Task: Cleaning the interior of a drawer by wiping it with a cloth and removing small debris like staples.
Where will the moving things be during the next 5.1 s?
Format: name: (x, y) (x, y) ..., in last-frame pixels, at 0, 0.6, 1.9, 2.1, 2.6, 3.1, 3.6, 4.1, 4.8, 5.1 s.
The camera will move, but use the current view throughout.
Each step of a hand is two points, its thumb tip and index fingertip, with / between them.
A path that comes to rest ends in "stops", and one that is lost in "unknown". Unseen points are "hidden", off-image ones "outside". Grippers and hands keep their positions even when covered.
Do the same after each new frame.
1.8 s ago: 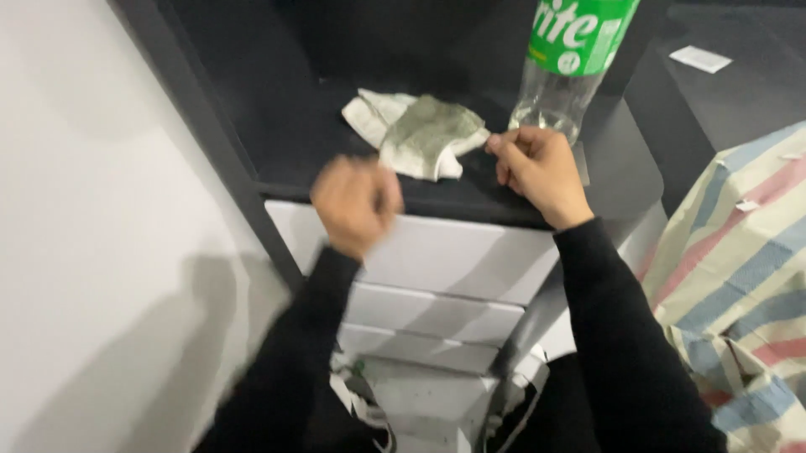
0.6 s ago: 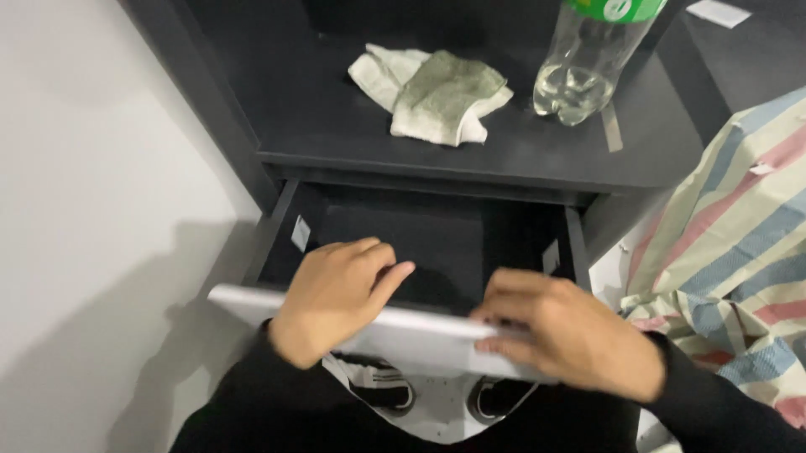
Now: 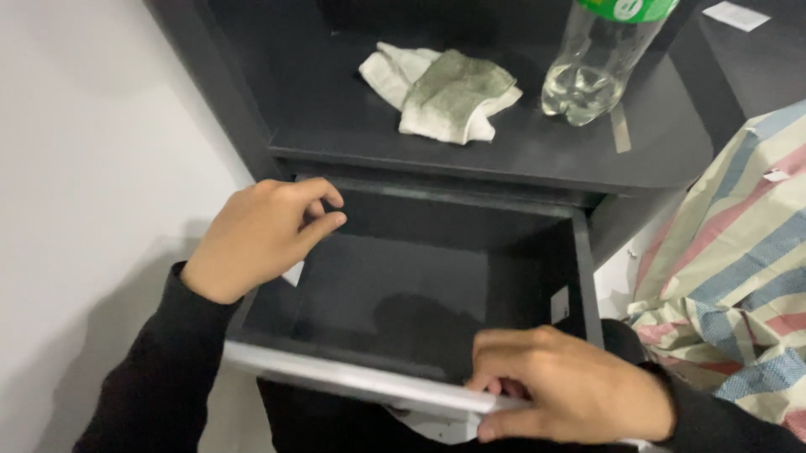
small white sticker label: (293, 273) (293, 273) (293, 273) (293, 273) (293, 273) (293, 273) (295, 269) (296, 270) (302, 274) (372, 281)
left hand: (337, 216)/(336, 212) (349, 154)/(347, 155) (330, 191)/(311, 201) (329, 187)/(310, 201) (326, 196)/(308, 209) (325, 191)/(309, 202) (325, 192)/(312, 201) (324, 192)/(311, 204) (326, 193)/(308, 206) (337, 194)/(320, 204)
right hand: (475, 438)/(477, 410) (405, 269)/(411, 267) (299, 259)/(294, 255) (298, 258)/(294, 255) (300, 257)/(302, 255) (302, 250)/(300, 246) (295, 260)/(305, 253) (343, 307)/(349, 285) (314, 280)/(325, 278) (378, 277)/(382, 274)

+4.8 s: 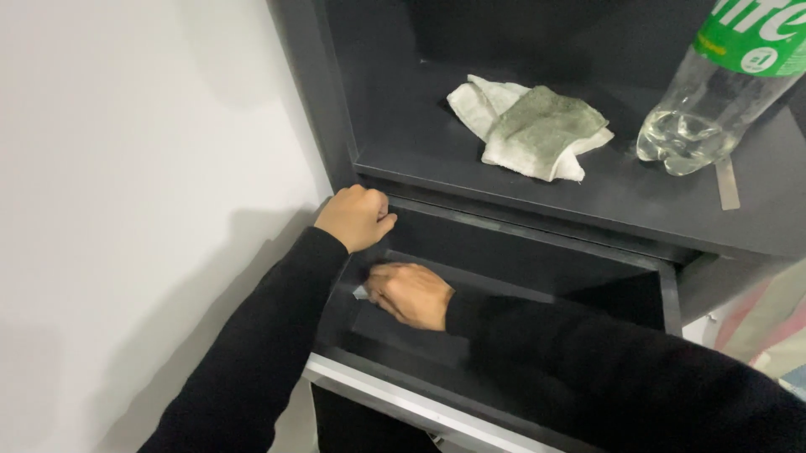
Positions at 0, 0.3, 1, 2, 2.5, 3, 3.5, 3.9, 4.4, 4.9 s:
small white sticker label: (361, 292) (431, 311) (668, 192) (679, 189) (673, 186) (682, 192) (691, 197) (696, 198) (638, 187) (585, 202)
small white sticker label: hidden hidden (627, 368) (627, 368) (627, 368) (627, 368) (624, 374) (606, 383) (594, 200) (573, 206)
left hand: (392, 215)/(374, 226) (404, 219)/(387, 226) (621, 346)/(632, 332) (617, 348)/(631, 349) (621, 363)/(623, 360) (618, 349)/(626, 343) (612, 372)/(604, 361) (583, 390)/(578, 381) (596, 215)/(578, 218) (598, 229)/(608, 173)
right hand: (371, 299)/(381, 299) (436, 308)/(439, 305) (667, 197)/(677, 192) (674, 188)/(672, 197) (673, 190)/(665, 193) (676, 194)/(672, 198) (687, 197)/(683, 201) (690, 199)/(685, 204) (633, 187)/(625, 198) (587, 211)/(578, 224)

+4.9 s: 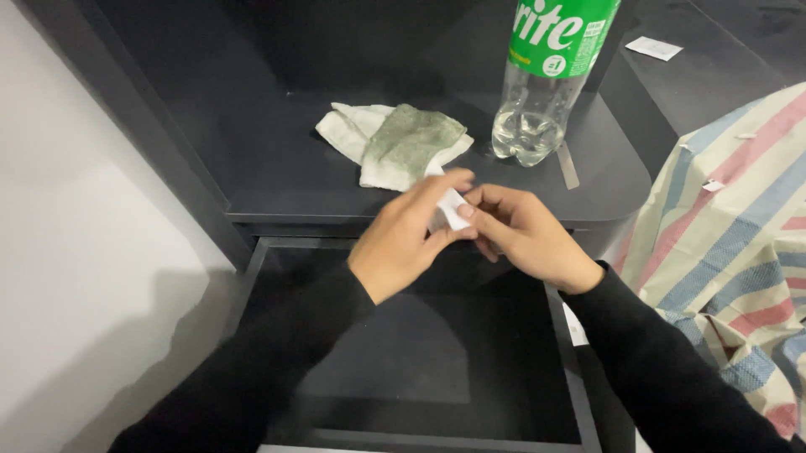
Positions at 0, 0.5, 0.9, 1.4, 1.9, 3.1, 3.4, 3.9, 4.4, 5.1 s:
white cloth: (351, 130) (351, 130) (351, 130) (351, 130) (351, 130) (351, 130) (351, 130) (379, 147) (320, 206) (536, 247)
gray-green stained cloth: (409, 146) (409, 146) (409, 146) (409, 146) (409, 146) (409, 146) (417, 140) (303, 133) (291, 140) (291, 140)
left hand: (474, 228)/(471, 176) (449, 162)/(428, 193) (518, 123)/(531, 34) (573, 4)/outside (636, 86)/(648, 78) (503, 188)/(493, 139) (385, 151)/(388, 130) (311, 171)/(301, 157) (217, 183)/(224, 172) (254, 215)/(261, 208)
right hand: (463, 213)/(460, 226) (466, 209)/(444, 205) (586, 57)/outside (737, 218)/(657, 28) (700, 225)/(691, 210) (644, 180)/(633, 166) (523, 206)/(514, 189) (404, 140)/(423, 122) (293, 257)/(280, 238) (536, 261)/(525, 254)

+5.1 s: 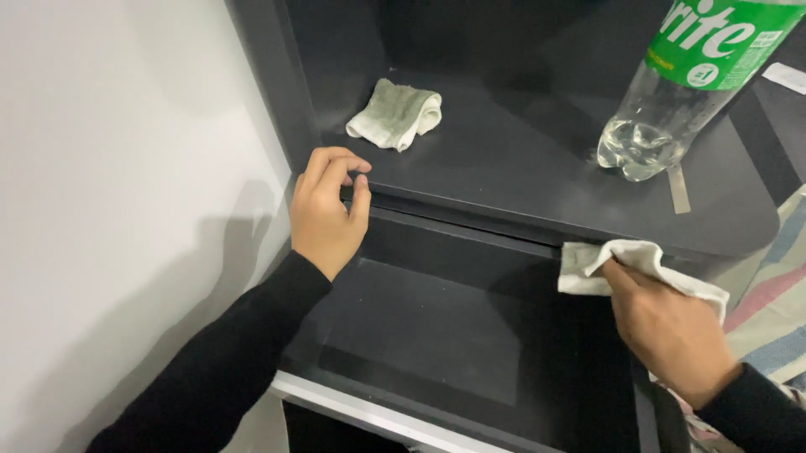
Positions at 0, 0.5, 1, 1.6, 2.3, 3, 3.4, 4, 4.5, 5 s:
white cloth: (630, 271) (419, 221) (642, 289) (658, 293) (566, 293) (756, 297) (777, 247) (538, 255) (470, 234) (598, 287)
left hand: (358, 180)/(366, 175) (391, 191)/(393, 185) (398, 204)/(395, 201) (428, 241)/(419, 241) (426, 241)/(421, 242) (424, 244)/(420, 240) (421, 241)/(416, 240) (432, 241)/(422, 245) (392, 186)/(383, 190) (303, 133)/(312, 138)
right hand: (625, 285)/(613, 276) (361, 246)/(363, 239) (647, 310)/(611, 272) (657, 329)/(619, 282) (546, 301)/(501, 277) (747, 265)/(788, 242) (674, 254)/(693, 215) (508, 269)/(478, 256) (426, 248)/(424, 225) (573, 251)/(553, 241)

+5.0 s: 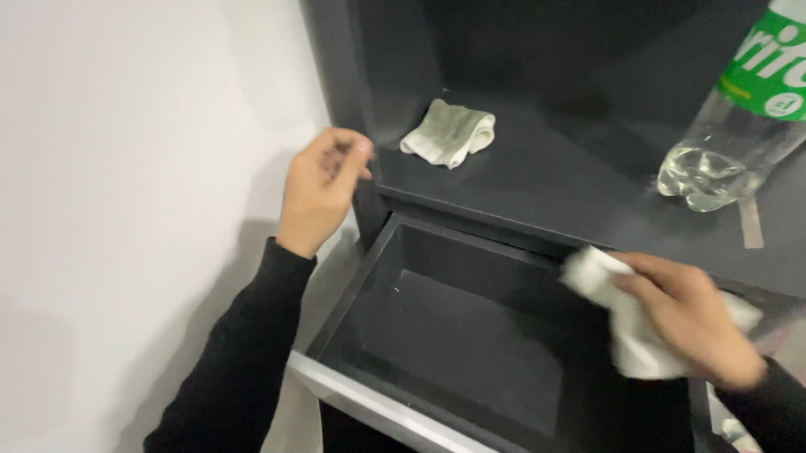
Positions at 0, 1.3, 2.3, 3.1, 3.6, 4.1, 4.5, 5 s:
white cloth: (645, 315) (317, 350) (382, 236) (382, 235) (562, 278) (427, 260) (403, 286) (483, 322)
left hand: (362, 146)/(369, 151) (309, 358)/(329, 349) (362, 253)/(392, 226) (419, 249)/(422, 226) (562, 300)/(592, 291) (422, 293)/(442, 273) (398, 299)/(391, 294) (483, 329)/(489, 325)
right hand: (620, 277)/(598, 265) (478, 191)/(469, 195) (391, 373)/(394, 377) (403, 388)/(408, 397) (419, 400)/(407, 399) (416, 407)/(406, 403) (431, 395)/(422, 406) (418, 407)/(433, 411)

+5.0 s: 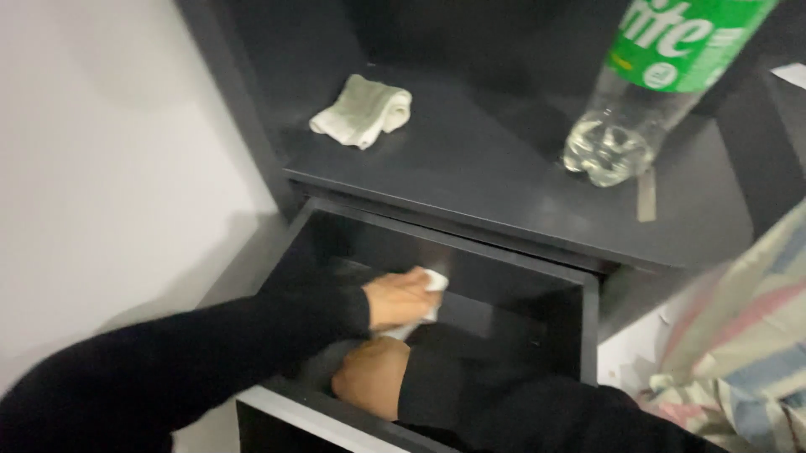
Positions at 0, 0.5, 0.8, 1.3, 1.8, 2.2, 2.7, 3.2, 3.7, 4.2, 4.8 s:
white cloth: (419, 302) (512, 369) (467, 428) (303, 360) (461, 384) (425, 350) (418, 309) (403, 269) (368, 273) (377, 266) (357, 294)
left hand: (419, 308)/(426, 304) (498, 376)/(525, 363) (465, 442)/(466, 443) (296, 358)/(298, 378) (462, 403)/(478, 396) (425, 372)/(443, 350) (426, 258)/(431, 245) (325, 231)/(324, 218) (358, 211)/(352, 205) (325, 195)/(313, 186) (324, 232)/(320, 229)
right hand: (345, 392)/(361, 394) outside outside/(448, 426) outside/(456, 423) (506, 396)/(490, 362) (449, 342)/(452, 314) (425, 310)/(421, 272) (381, 220)/(382, 232) (373, 246)/(380, 218) (402, 262)/(403, 260) (321, 332)/(316, 320)

